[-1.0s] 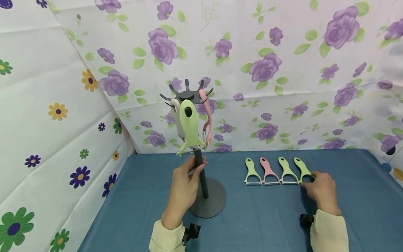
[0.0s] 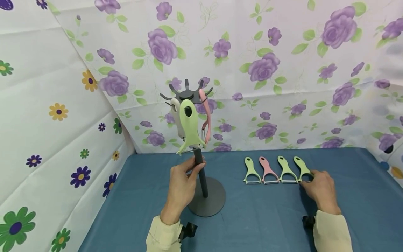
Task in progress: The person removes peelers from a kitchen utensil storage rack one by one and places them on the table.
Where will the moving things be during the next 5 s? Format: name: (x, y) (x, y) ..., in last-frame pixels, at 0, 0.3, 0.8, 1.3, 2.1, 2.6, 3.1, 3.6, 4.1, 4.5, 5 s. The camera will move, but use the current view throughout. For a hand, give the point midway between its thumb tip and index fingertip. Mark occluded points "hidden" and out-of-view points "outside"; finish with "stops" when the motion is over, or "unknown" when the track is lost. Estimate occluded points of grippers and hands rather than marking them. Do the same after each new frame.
light green peeler: (190, 127) (190, 127) (190, 127) (190, 127) (190, 127) (190, 127) (190, 127) (190, 127) (190, 127) (200, 127) (203, 128)
right hand: (303, 176) (303, 175) (304, 167) (285, 157) (260, 146) (242, 144) (222, 146) (208, 147) (197, 147) (199, 145) (201, 147)

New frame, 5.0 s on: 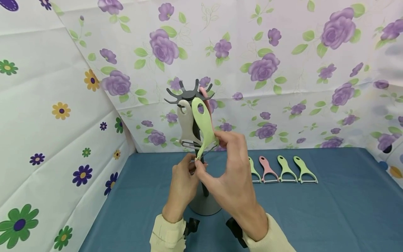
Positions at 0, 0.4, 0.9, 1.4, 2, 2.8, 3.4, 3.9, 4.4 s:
light green peeler: (205, 126) (204, 123) (216, 120) (229, 125) (242, 126) (249, 129) (253, 130) (257, 131) (261, 131)
right hand: (202, 146) (203, 143) (212, 141) (226, 144) (237, 144) (243, 146) (248, 146) (252, 147) (256, 147)

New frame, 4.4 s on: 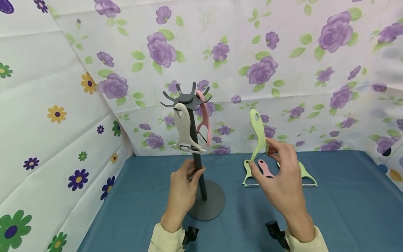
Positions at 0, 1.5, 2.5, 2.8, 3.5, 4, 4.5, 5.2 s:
light green peeler: (259, 134) (274, 131) (282, 131) (284, 131) (288, 131) (289, 131) (292, 131) (295, 131)
right hand: (254, 150) (268, 147) (275, 146) (277, 145) (281, 145) (282, 145) (285, 145) (288, 145)

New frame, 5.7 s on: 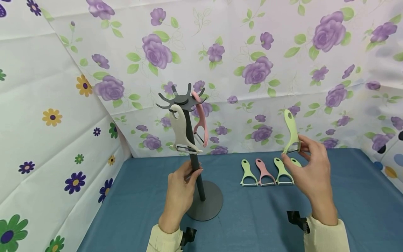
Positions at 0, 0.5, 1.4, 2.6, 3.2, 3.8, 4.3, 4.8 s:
light green peeler: (293, 131) (294, 132) (297, 133) (300, 134) (301, 135) stops
right hand: (285, 144) (287, 144) (290, 145) (294, 146) (296, 146) stops

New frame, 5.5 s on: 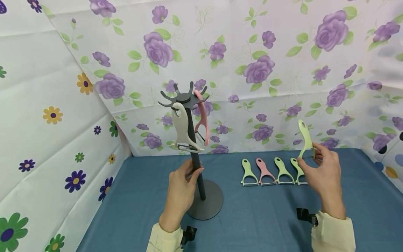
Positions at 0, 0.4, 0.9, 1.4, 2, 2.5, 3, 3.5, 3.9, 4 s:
light green peeler: (307, 139) (308, 139) (308, 140) (308, 142) (309, 143) (310, 145) (312, 147) (316, 149) stops
right hand: (301, 149) (302, 150) (303, 151) (303, 152) (304, 153) (306, 154) (308, 156) (311, 158) stops

